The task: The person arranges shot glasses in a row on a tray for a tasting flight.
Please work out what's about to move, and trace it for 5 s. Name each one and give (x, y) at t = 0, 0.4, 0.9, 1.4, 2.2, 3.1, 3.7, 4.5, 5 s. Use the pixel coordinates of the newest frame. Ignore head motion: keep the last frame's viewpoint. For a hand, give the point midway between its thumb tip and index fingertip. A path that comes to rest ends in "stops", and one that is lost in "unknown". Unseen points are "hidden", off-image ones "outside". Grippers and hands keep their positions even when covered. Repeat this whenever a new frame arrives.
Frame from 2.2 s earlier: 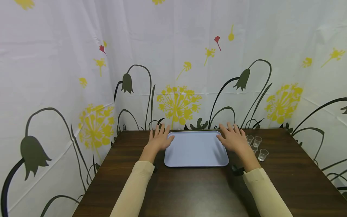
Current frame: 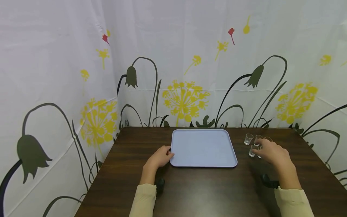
clear shot glass: (253, 151) (253, 151) (253, 151) (253, 151) (249, 149) (239, 142) (215, 137) (193, 140) (189, 142)
right hand: (246, 146) (246, 146) (246, 147) (245, 147) (240, 147) (230, 141) (205, 136) (185, 139) (182, 141)

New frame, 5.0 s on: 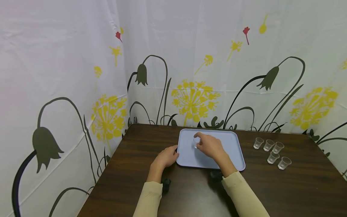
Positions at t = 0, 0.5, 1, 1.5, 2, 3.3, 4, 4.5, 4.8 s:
right hand: (190, 141) (187, 140) (187, 140) (186, 139) (190, 139) (248, 141) (263, 146) (264, 150) (264, 152)

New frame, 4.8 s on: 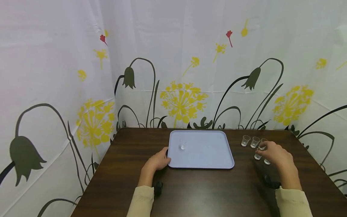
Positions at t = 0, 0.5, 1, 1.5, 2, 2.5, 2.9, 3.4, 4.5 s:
clear shot glass: (259, 154) (258, 154) (254, 152) (251, 148) (248, 148) (244, 146) (236, 145) (222, 144) (200, 140)
right hand: (251, 148) (251, 150) (245, 149) (242, 149) (239, 149) (236, 145) (227, 146) (215, 142) (192, 138)

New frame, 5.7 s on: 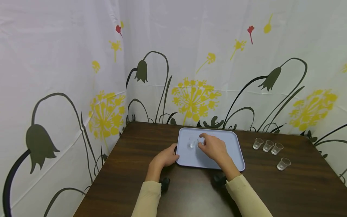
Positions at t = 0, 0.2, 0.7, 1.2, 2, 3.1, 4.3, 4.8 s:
right hand: (193, 140) (193, 140) (191, 140) (191, 140) (217, 148) (265, 145) (273, 160) (273, 161)

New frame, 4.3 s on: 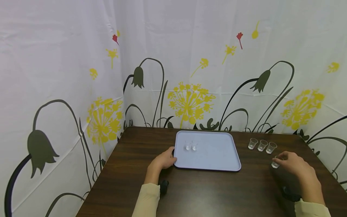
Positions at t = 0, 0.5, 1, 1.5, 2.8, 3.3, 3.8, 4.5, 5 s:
clear shot glass: (277, 162) (276, 162) (276, 161) (273, 159) (253, 150) (242, 146) (233, 144) (222, 143) (216, 144)
right hand: (267, 159) (268, 160) (266, 159) (264, 157) (245, 151) (233, 147) (225, 145) (214, 144) (207, 144)

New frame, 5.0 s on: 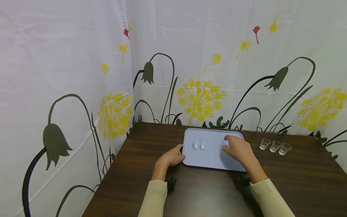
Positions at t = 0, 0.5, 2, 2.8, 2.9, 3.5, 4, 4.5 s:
clear shot glass: (226, 143) (220, 143) (211, 143) stops
right hand: (217, 143) (211, 141) (203, 140) (210, 139) (212, 139) (244, 132) (256, 139) (256, 140)

